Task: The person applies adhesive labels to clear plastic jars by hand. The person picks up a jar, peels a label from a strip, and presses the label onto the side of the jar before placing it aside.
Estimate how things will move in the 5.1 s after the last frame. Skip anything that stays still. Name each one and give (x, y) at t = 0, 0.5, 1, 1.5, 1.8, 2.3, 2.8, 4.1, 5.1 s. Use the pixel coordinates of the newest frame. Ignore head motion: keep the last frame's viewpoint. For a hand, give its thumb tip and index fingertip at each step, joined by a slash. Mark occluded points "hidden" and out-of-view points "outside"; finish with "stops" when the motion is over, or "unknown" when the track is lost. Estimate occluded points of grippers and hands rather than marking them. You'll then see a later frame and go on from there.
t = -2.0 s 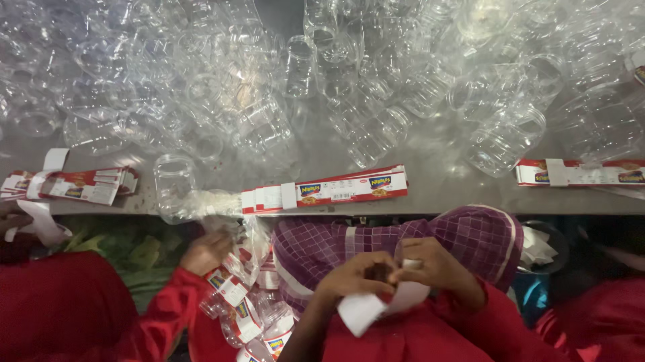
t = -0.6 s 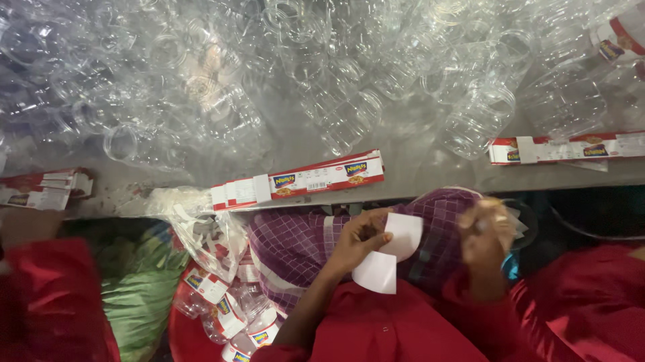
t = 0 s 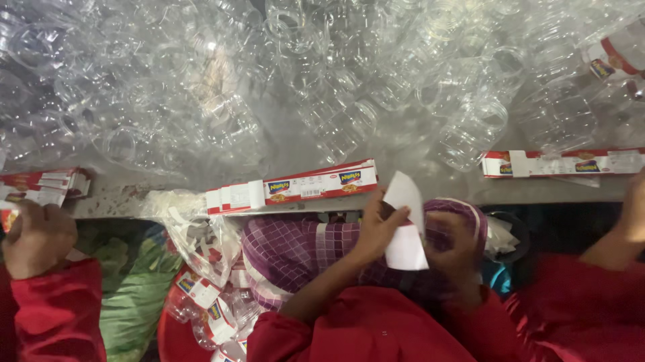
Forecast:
clear plastic jar: (343, 131) (353, 128) (330, 189) (358, 250) (376, 289) (379, 298) (372, 223) (158, 340) outside
red and white label: (404, 219) (511, 273) (480, 249) (508, 268) (422, 295) (418, 288) (384, 246) (179, 335) outside
left hand: (407, 209)/(400, 190) (361, 153)/(341, 118) (331, 195)/(317, 184) (351, 238)/(331, 220) (366, 282)/(357, 262) (364, 307)/(353, 277) (347, 242)/(339, 231) (157, 315)/(142, 331) (362, 200)/(356, 188)
right hand: (425, 238)/(438, 222) (571, 258)/(562, 238) (498, 242)/(506, 236) (529, 269)/(530, 262) (407, 289)/(407, 280) (405, 283)/(404, 273) (400, 239)/(413, 226) (350, 238)/(347, 231) (387, 186)/(393, 177)

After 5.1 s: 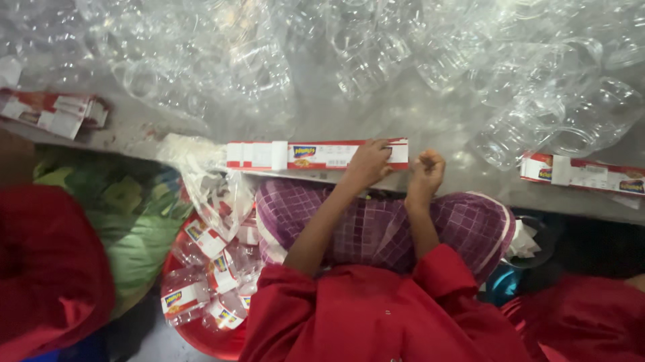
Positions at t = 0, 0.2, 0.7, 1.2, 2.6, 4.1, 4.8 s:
red and white label: (328, 155) (335, 152) (344, 152) (395, 235) (337, 205) (381, 258) (395, 244)
left hand: (390, 171)/(386, 158) (382, 151)/(382, 144) (386, 152)/(379, 154) (425, 250)/(433, 243) (395, 214)/(396, 207) (350, 218)/(356, 212) (409, 221)/(411, 213)
right hand: (418, 161)/(427, 152) (418, 157)/(422, 150) (398, 159)/(400, 154) (417, 158)/(414, 154) (429, 201)/(422, 200) (420, 222)/(421, 223) (413, 211)/(405, 199)

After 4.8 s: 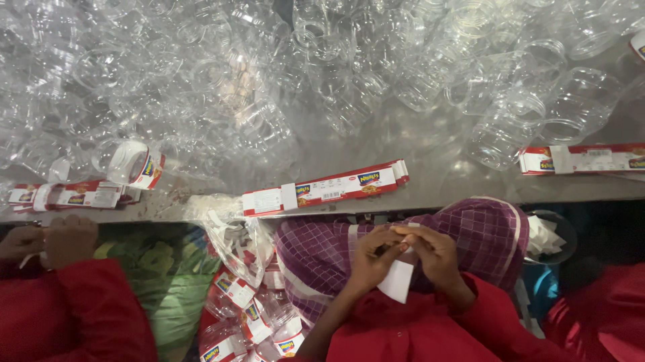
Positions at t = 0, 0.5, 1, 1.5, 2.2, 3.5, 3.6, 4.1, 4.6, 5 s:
clear plastic jar: (353, 101) (353, 101) (353, 101) (353, 101) (342, 184) (406, 291) (405, 289) (395, 218) (392, 239) (381, 232)
red and white label: (399, 271) (411, 244) (400, 221) (548, 253) (534, 217) (463, 268) (462, 268) (398, 239) (387, 242) (379, 233)
left hand: (406, 246)/(406, 239) (403, 237)/(401, 230) (391, 218)/(383, 209) (363, 114)/(331, 92) (346, 186)/(331, 169) (390, 310)/(380, 281) (387, 308)/(378, 282) (375, 243)/(364, 233) (378, 255)/(366, 245) (387, 261)/(366, 253)
right hand: (407, 236)/(398, 226) (557, 218)/(559, 214) (463, 231)/(474, 221) (567, 225)/(567, 215) (561, 222)/(567, 218) (424, 273)/(423, 268) (420, 267)/(419, 263) (417, 244)/(439, 229) (406, 250)/(404, 244) (405, 250)/(409, 239)

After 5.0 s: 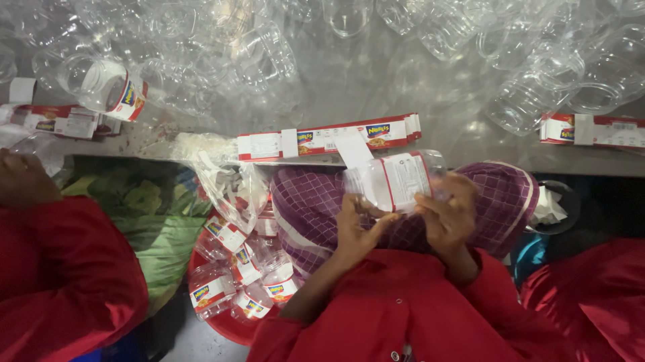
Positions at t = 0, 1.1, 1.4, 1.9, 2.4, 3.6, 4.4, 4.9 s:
clear plastic jar: (397, 182) (254, 313) stops
red and white label: (403, 182) (254, 319) stops
red and white label: (354, 151) (360, 215) (356, 194) (379, 235) (392, 236) (397, 238) (415, 233) (398, 208)
left hand: (392, 214)/(370, 204) (265, 222)/(268, 214) (402, 224)/(400, 197) (393, 220)/(397, 211) (393, 219)/(396, 205) (402, 215)/(408, 202) (417, 220)/(418, 206) (404, 206)/(396, 197)
right hand: (415, 204)/(421, 193) (409, 197)/(415, 192) (389, 224)/(401, 202) (397, 215)/(395, 203) (519, 190)/(494, 199) (413, 204)/(409, 192) (535, 199)/(527, 197) (565, 201)/(567, 195)

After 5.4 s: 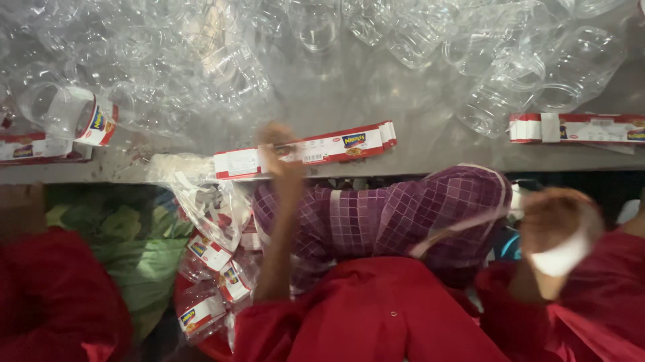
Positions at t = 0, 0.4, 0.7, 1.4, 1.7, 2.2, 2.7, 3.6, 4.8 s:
clear plastic jar: (240, 85) (247, 74) (350, 217) (378, 261) (379, 263) (381, 210) (380, 198) (314, 97) (303, 91)
red and white label: (524, 231) (537, 218) (536, 222) (418, 262) (418, 259) (401, 219) (387, 202) (313, 108) (305, 111)
red and white label: hidden hidden hidden hidden hidden hidden hidden (332, 142) (404, 218)
left hand: (298, 148)/(281, 134) (232, 101)/(229, 99) (320, 189)/(324, 189) (371, 267)/(349, 246) (365, 275)/(348, 248) (339, 222)/(347, 205) (358, 225)/(349, 214) (340, 121)/(326, 107) (391, 197)/(389, 194)
right hand: (565, 204)/(552, 191) (569, 223)/(571, 221) (566, 226)/(568, 225) (415, 255)/(412, 248) (406, 253)/(403, 245) (399, 211)/(404, 198) (396, 222)/(389, 217) (401, 144)/(407, 132) (419, 154)/(409, 153)

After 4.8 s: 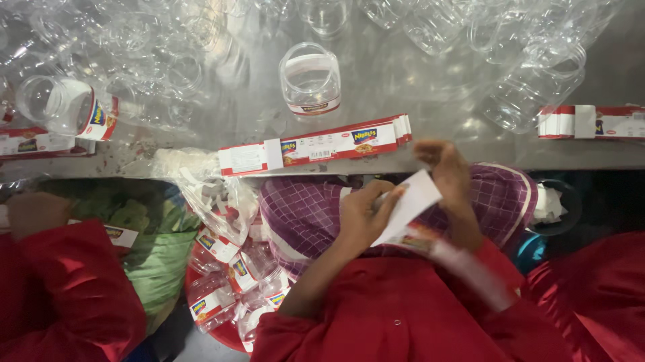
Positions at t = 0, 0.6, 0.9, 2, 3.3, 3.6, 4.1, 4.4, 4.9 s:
clear plastic jar: (436, 25) (436, 25) (436, 25) (436, 25) (436, 25) (436, 25) (436, 25) (436, 25) (408, 90)
red and white label: (418, 221) (402, 243) (406, 230) (387, 256) (407, 227) (406, 215) (470, 204) (595, 225) (625, 214)
left hand: (405, 199)/(402, 196) (405, 232)/(407, 223) (398, 230)/(400, 217) (397, 230)/(396, 219) (404, 217)/(403, 202) (402, 206)/(399, 199) (483, 197)/(477, 169) (515, 58)/(518, 4) (417, 146)/(400, 109)
right hand: (435, 150)/(424, 150) (413, 220)/(410, 213) (486, 207)/(481, 200) (399, 217)/(402, 211) (520, 191)/(509, 193) (557, 194)/(561, 189) (471, 210)/(494, 193) (613, 221)/(618, 207) outside

